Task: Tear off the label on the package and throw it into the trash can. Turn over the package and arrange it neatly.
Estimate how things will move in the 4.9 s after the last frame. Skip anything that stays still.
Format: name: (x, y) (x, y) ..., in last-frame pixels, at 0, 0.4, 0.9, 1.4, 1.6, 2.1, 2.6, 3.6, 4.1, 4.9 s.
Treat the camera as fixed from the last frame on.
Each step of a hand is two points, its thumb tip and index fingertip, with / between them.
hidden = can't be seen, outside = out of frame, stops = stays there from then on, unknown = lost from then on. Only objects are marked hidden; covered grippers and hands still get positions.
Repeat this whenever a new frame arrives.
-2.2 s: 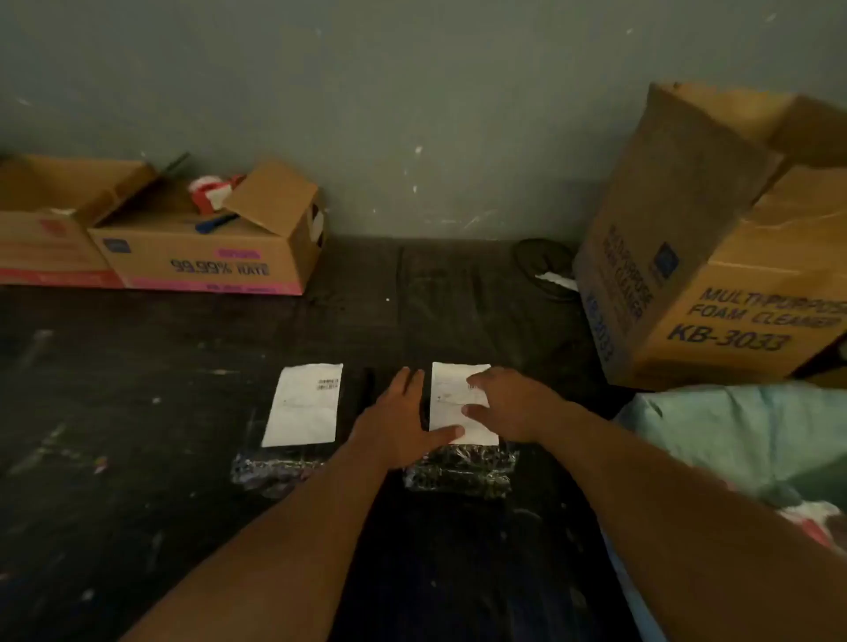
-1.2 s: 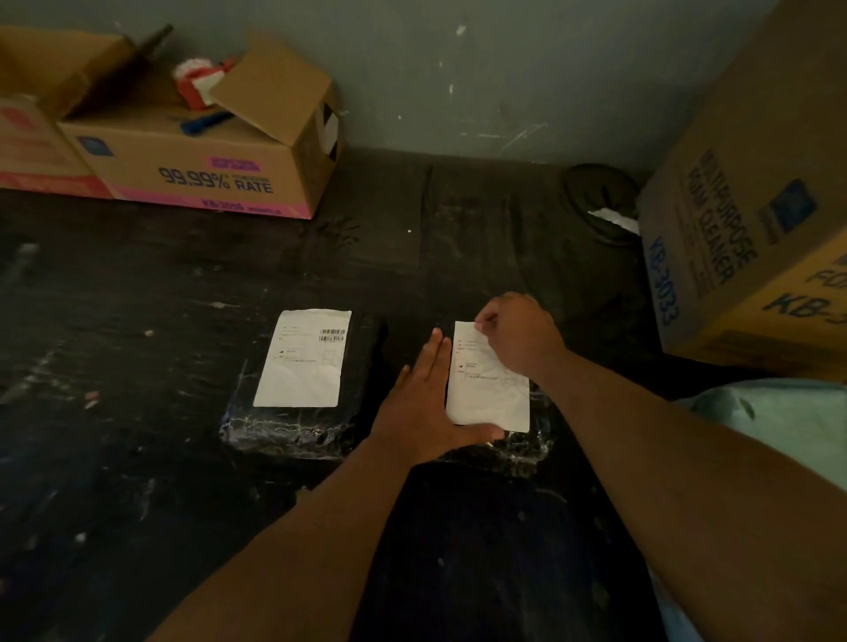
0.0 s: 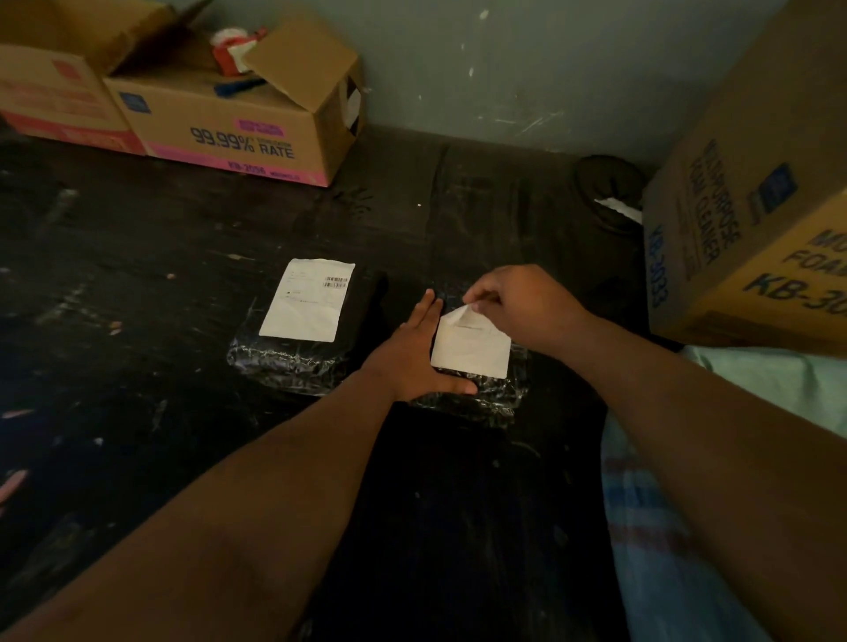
white shipping label: (471, 344) (477, 336) (613, 318) outside outside outside outside hidden hidden hidden
left hand: (474, 391)/(440, 298) (473, 394)/(444, 295) (492, 396)/(460, 311) (787, 533)/(725, 464) outside/(779, 443) (835, 546)/(750, 434) (779, 524)/(725, 430) (474, 348)/(443, 290) stops
right hand: (474, 300)/(462, 300) (494, 290)/(478, 285) (677, 271)/(650, 256) outside outside outside outside (501, 320)/(511, 304) (501, 311)/(498, 308) (513, 291)/(509, 298)

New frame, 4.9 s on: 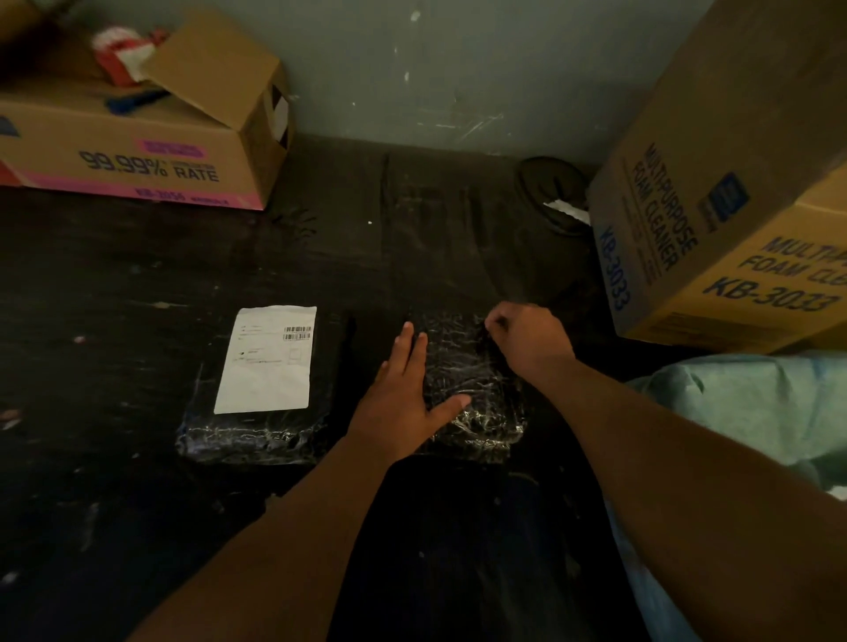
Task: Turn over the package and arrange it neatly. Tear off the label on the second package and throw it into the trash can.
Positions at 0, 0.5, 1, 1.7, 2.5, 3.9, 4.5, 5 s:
crinkly black plastic-wrapped package: (468, 379) (468, 379) (468, 379) (468, 379) (456, 385) (459, 637) outside outside
left hand: (469, 397)/(424, 330) (469, 395)/(424, 330) (469, 397)/(424, 333) (469, 400)/(422, 333) (450, 431)/(400, 364) outside/(347, 605) (392, 561)/(370, 527) (461, 453)/(407, 363)
right hand: (494, 320)/(489, 327) (489, 324)/(490, 328) (496, 319)/(495, 327) (479, 325)/(486, 327) (471, 378)/(508, 341) outside (492, 576)/(502, 527) (456, 386)/(465, 358)

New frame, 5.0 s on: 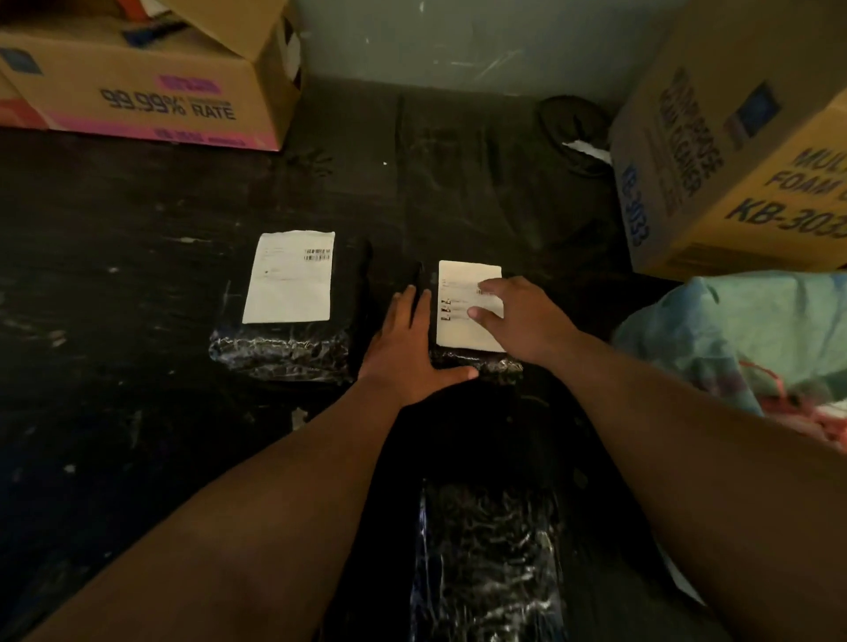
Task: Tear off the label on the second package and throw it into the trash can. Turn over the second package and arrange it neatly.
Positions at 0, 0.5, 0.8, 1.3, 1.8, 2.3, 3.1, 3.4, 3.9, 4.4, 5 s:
white shipping label: (467, 304) (467, 304) (468, 313) (467, 322) (468, 323) (503, 324) outside outside outside outside hidden
left hand: (476, 370)/(424, 288) (478, 367)/(427, 279) (477, 368)/(427, 278) (477, 370)/(427, 282) (475, 371)/(427, 282) (475, 373)/(428, 283) (787, 384)/(731, 298) outside/(776, 332) (845, 412)/(748, 329) outside/(744, 326) (485, 342)/(440, 293)
right hand: (472, 308)/(481, 284) (448, 286)/(458, 259) (464, 274)/(460, 272) (470, 290)/(465, 290) (482, 297)/(476, 296) (525, 274)/(513, 276) outside outside outside outside (551, 308)/(549, 312)

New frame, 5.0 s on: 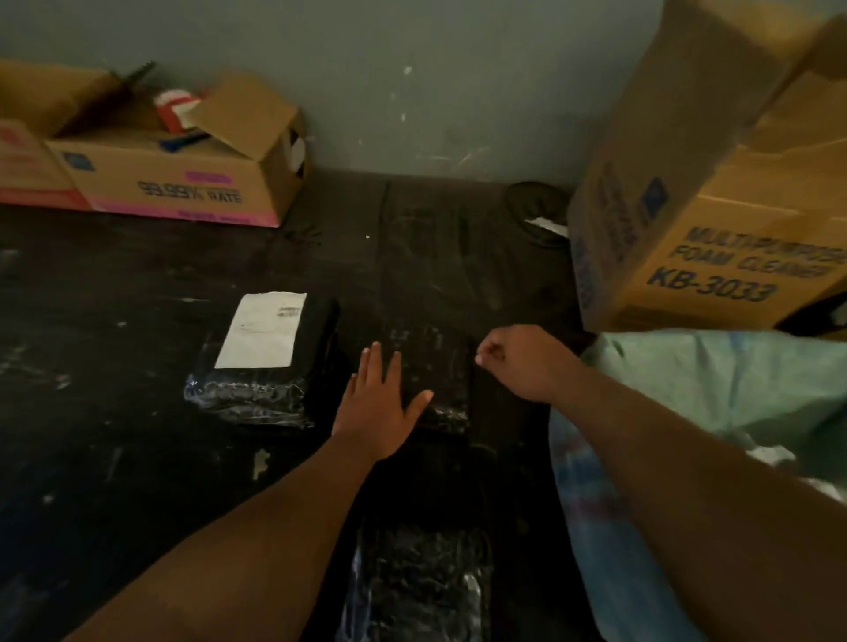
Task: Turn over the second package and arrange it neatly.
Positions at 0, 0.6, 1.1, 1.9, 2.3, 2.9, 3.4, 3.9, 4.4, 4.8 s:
spotted black plastic-wrapped package: (430, 376) (430, 376) (430, 376) (414, 373) (410, 375) (426, 465) (417, 567) (437, 560) stops
left hand: (427, 388)/(393, 346) (434, 376)/(393, 329) (434, 376)/(392, 328) (374, 455)/(348, 403) (365, 471)/(347, 423) (321, 581)/(309, 518) outside/(292, 581) outside/(286, 586) (219, 462)/(180, 394) (244, 390)/(204, 325)
right hand: (478, 358)/(479, 362) (429, 336)/(442, 333) (430, 336)/(444, 332) (416, 375)/(459, 347) (420, 387)/(456, 363) (464, 491)/(482, 452) outside/(483, 580) (431, 618)/(464, 557) (262, 442)/(291, 407) (240, 346)/(262, 325)

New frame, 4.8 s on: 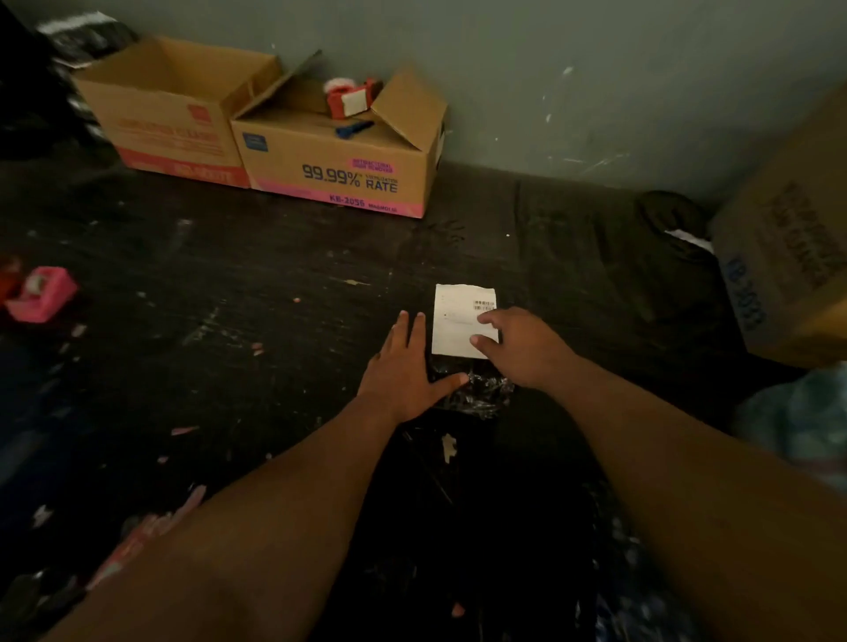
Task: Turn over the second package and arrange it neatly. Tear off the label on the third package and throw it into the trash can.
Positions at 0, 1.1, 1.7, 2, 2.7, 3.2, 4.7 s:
white shipping label: (463, 320) (467, 333) (467, 334) (466, 337) (463, 337) (464, 328) (468, 331)
right hand: (473, 337)/(479, 317) (451, 290)/(459, 282) (463, 287)/(454, 287) (460, 290)/(451, 291) (464, 300)/(458, 301) (483, 295)/(465, 278) (477, 288)/(470, 286)

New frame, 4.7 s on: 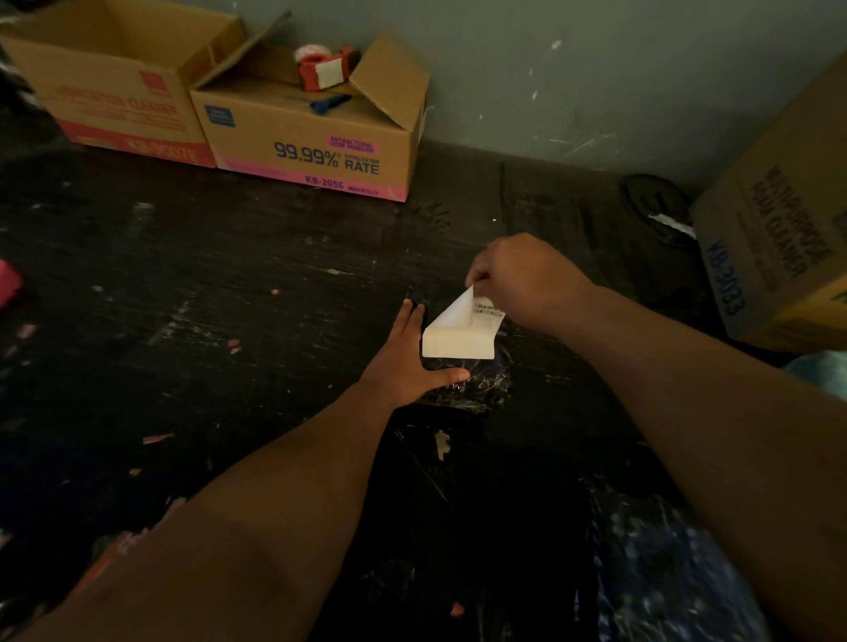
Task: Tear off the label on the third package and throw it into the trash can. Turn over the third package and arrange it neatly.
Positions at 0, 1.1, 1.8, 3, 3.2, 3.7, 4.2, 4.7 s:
white shipping label: (463, 327) (530, 278) (826, 355) outside outside outside hidden hidden
left hand: (466, 375)/(419, 302) (468, 381)/(421, 302) (692, 389)/(651, 324) outside outside outside (664, 417)/(609, 351) (449, 375)/(397, 320)
right hand: (474, 283)/(465, 280) (571, 222)/(555, 216) outside outside outside outside (765, 422)/(744, 382) (494, 361)/(496, 344)

